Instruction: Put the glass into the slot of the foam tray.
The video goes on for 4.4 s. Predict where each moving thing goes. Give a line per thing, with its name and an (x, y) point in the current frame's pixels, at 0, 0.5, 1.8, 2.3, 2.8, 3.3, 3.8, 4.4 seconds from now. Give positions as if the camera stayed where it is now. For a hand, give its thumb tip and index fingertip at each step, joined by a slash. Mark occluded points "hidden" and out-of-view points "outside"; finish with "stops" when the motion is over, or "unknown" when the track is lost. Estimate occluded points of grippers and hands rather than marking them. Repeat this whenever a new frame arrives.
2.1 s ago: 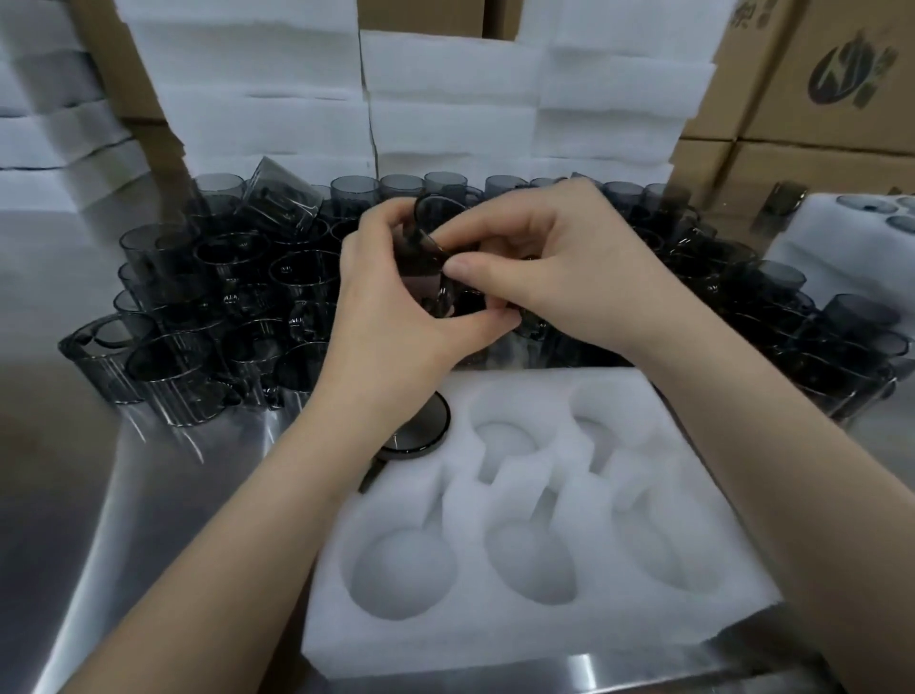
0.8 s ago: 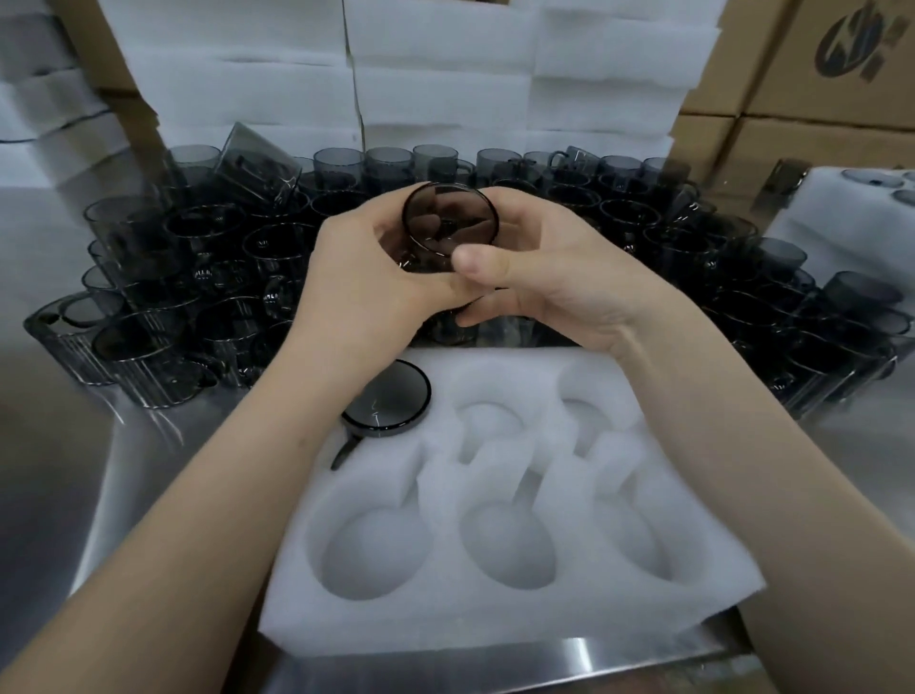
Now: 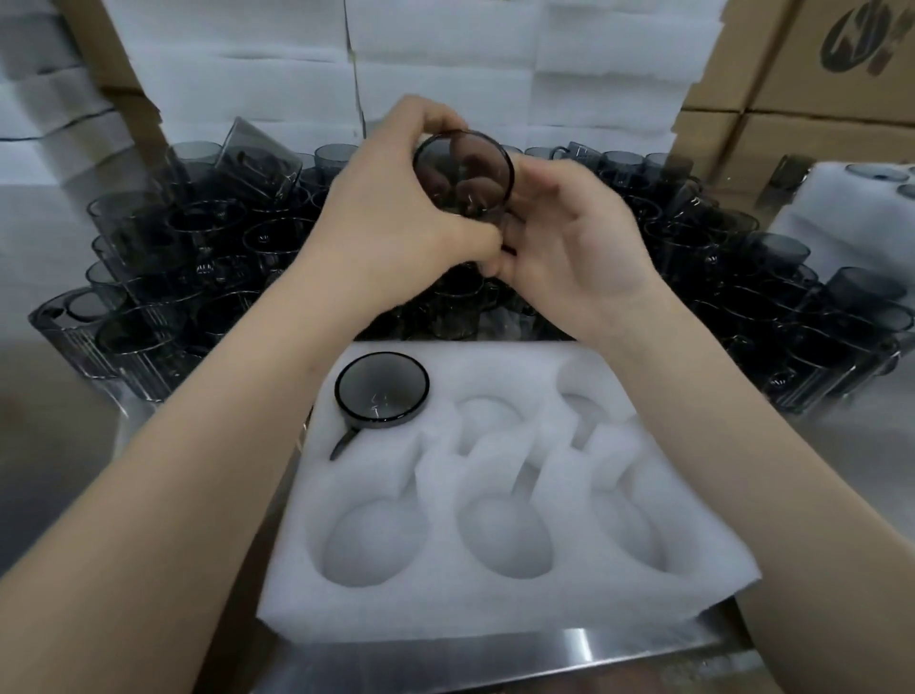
smoky glass cup with handle: (463, 179) (473, 198) (465, 202) (442, 189) (458, 196) (460, 223) (444, 185) (470, 201)
left hand: (503, 239)/(471, 135) (482, 242)/(453, 172) (497, 249)/(456, 192) (471, 210)/(416, 154) (456, 178)/(446, 187) (515, 257)/(443, 189) (507, 205)/(409, 176) (510, 229)/(467, 149)
right hand: (512, 167)/(458, 165) (497, 182)/(476, 148) (504, 157)/(505, 196) (497, 175)/(485, 210) (500, 162)/(489, 191) (479, 189)/(503, 195) (474, 175)/(462, 189) (499, 147)/(455, 166)

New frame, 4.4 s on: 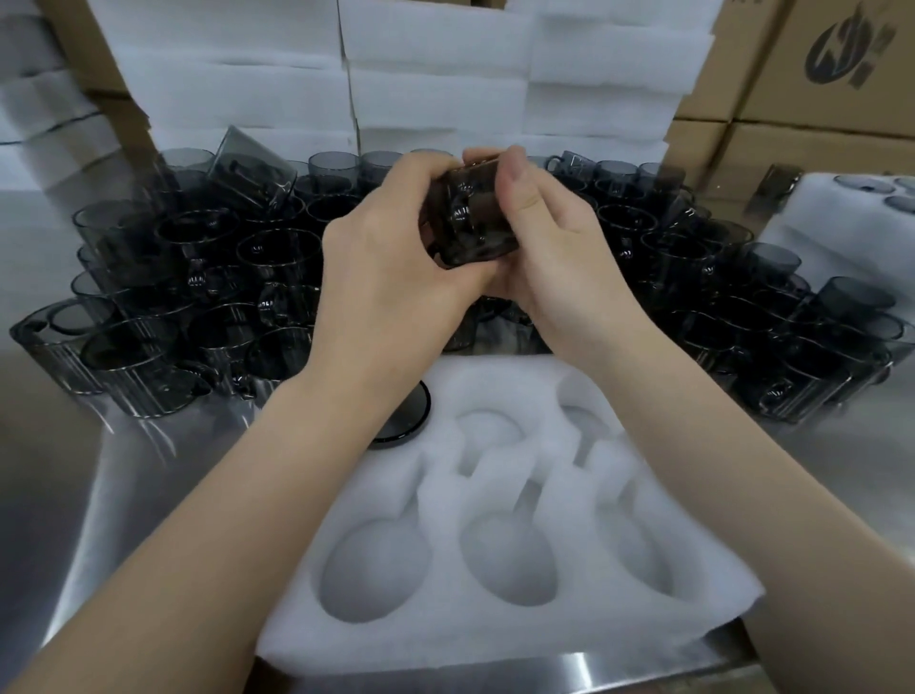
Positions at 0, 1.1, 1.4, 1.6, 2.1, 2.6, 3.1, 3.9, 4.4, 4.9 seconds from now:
smoky glass cup with handle: (470, 215) (493, 217) (478, 239) (476, 238) (482, 228) (481, 232) (475, 223) (491, 355) (498, 393) (499, 408)
left hand: (511, 243)/(467, 163) (499, 287)/(494, 143) (530, 296)/(494, 135) (512, 280)/(483, 153) (527, 279)/(490, 151) (492, 201)/(460, 132) (504, 289)/(480, 208) (449, 258)/(480, 218) (476, 421)/(540, 281) (476, 450)/(539, 272)
right hand: (500, 160)/(454, 179) (504, 163)/(423, 207) (491, 190)/(463, 193) (490, 186)/(492, 184) (513, 171)/(493, 190) (513, 176)/(493, 190) (467, 239)/(464, 159) (468, 372)/(477, 301) (466, 447)/(491, 361) (446, 460)/(476, 364)

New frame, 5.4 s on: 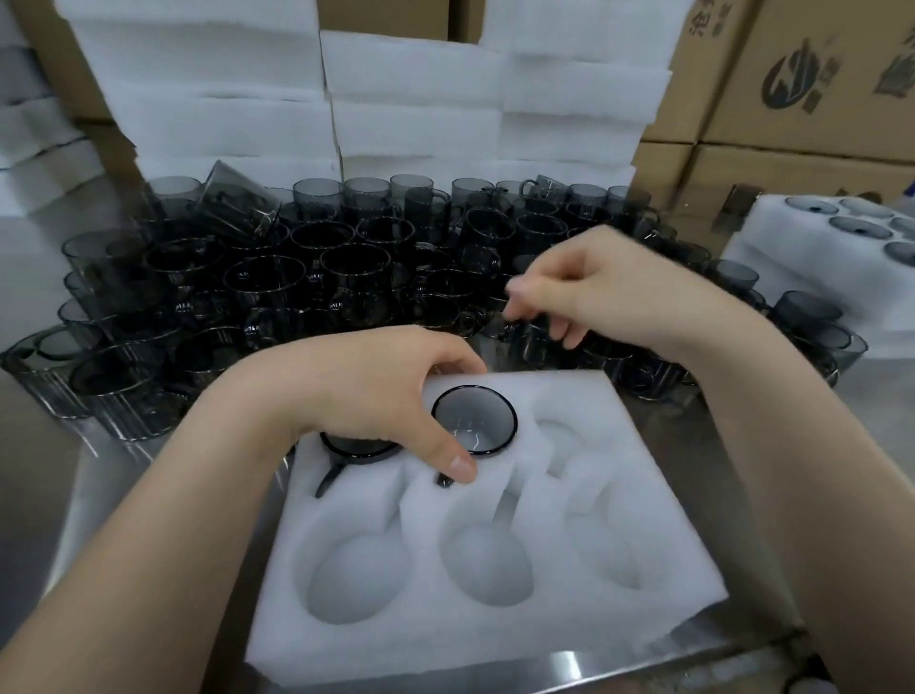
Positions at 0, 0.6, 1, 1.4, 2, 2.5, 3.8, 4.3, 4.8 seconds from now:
smoky glass cup with handle: (535, 338) (541, 334) (543, 329) (475, 245) (455, 278) (445, 252) (446, 260) (472, 286) (459, 283)
left hand: (475, 481)/(501, 388) (484, 461)/(501, 396) (487, 466)/(501, 405) (507, 354)/(451, 250) (492, 324)/(442, 217) (478, 296)/(466, 236) (481, 316)/(450, 230) (498, 343)/(485, 251) (493, 334)/(479, 248)
right hand: (501, 286)/(505, 320) (544, 343)/(535, 316) (544, 319)/(532, 312) (509, 240)/(501, 220) (433, 277)/(446, 261) (469, 247)/(434, 226) (455, 264)/(441, 215) (458, 233)/(470, 249) (444, 266)/(462, 248)

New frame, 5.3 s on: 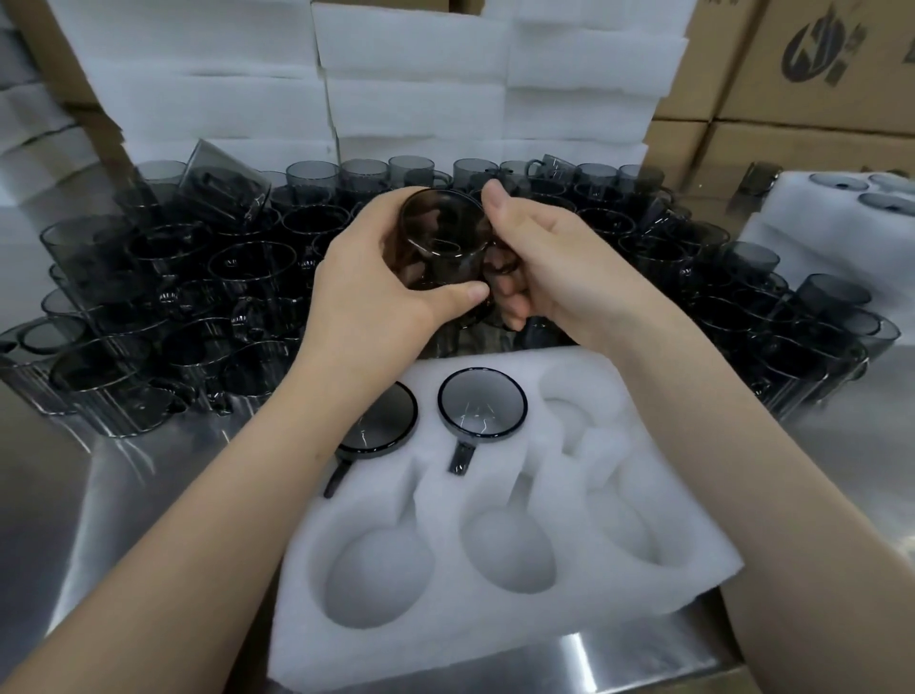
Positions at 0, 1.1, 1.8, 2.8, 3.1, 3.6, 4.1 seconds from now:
smoky glass cup with handle: (445, 238) (452, 247) (453, 234) (470, 237) (492, 238) (468, 246) (477, 251)
left hand: (485, 285)/(447, 198) (507, 283)/(454, 240) (500, 278)/(456, 165) (482, 299)/(452, 172) (466, 315)/(487, 176) (505, 294)/(462, 168) (509, 307)/(473, 164)
right hand: (477, 187)/(490, 254) (488, 164)/(507, 250) (450, 210)/(433, 204) (481, 179)/(449, 215) (488, 173)/(416, 225) (477, 201)/(460, 195) (492, 182)/(469, 190)

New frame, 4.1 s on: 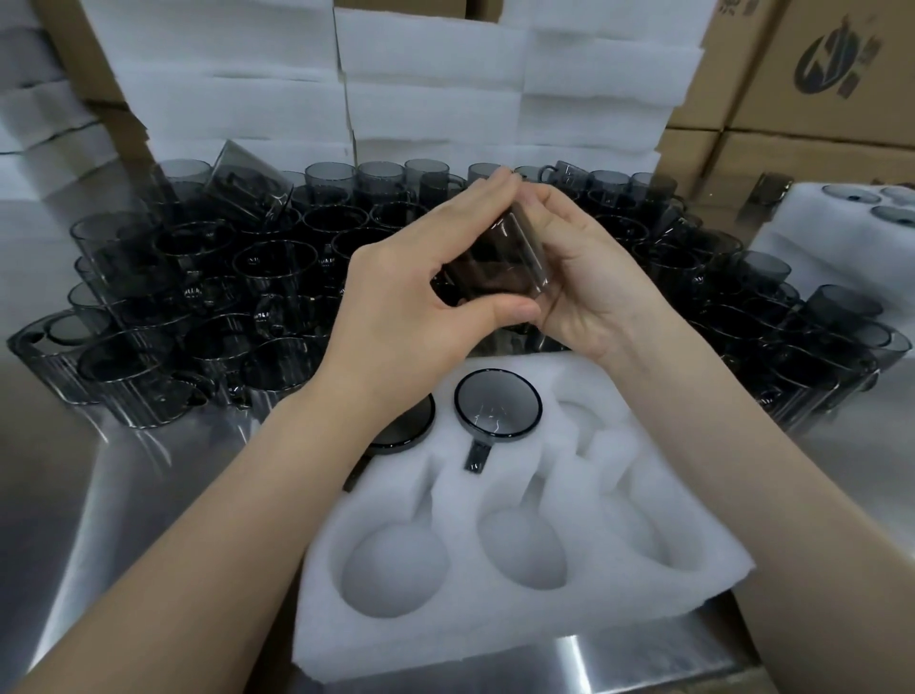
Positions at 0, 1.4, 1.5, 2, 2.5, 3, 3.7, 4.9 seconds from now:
smoky glass cup with handle: (499, 255) (605, 375) (602, 383) (604, 383) (595, 429) (590, 437) (594, 397) (594, 397)
smoky glass cup with handle: hidden hidden hidden (668, 259) (668, 259) (668, 259) (653, 264) (573, 222)
left hand: (528, 309)/(497, 170) (470, 255)/(478, 267) (473, 260)/(480, 272) (478, 265)/(487, 279) (433, 224)/(460, 227) (438, 229)/(463, 235) (461, 252)/(489, 264) (554, 329)/(585, 321)
right hand: (512, 188)/(489, 195) (620, 399)/(538, 352) (615, 401)/(536, 369) (540, 296)/(499, 283) (465, 337)/(458, 302) (467, 339)/(454, 304) (631, 282)/(632, 214) (552, 193)/(570, 173)

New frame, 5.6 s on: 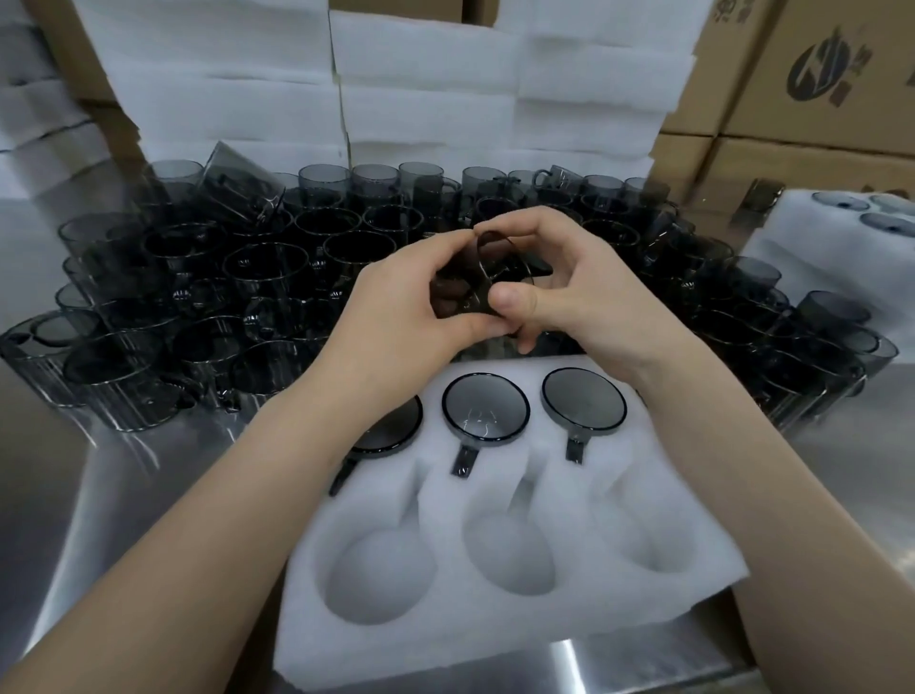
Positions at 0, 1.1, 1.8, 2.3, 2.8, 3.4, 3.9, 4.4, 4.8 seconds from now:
smoky glass cup with handle: (490, 272) (490, 258) (461, 254) (441, 244) (463, 273) (459, 285) (456, 280) (468, 278) (462, 284)
left hand: (514, 321)/(500, 238) (500, 319)/(496, 240) (507, 265)/(484, 211) (467, 235)/(473, 234) (479, 286)/(471, 249) (503, 307)/(479, 240) (488, 302)/(464, 242) (496, 307)/(459, 256) (495, 311)/(461, 260)
right hand: (486, 296)/(481, 234) (487, 280)/(487, 230) (498, 239)/(512, 286) (528, 226)/(513, 258) (527, 217)/(513, 269) (504, 244)/(487, 248) (501, 265)/(481, 231) (519, 242)/(487, 222) (505, 258)/(497, 236)

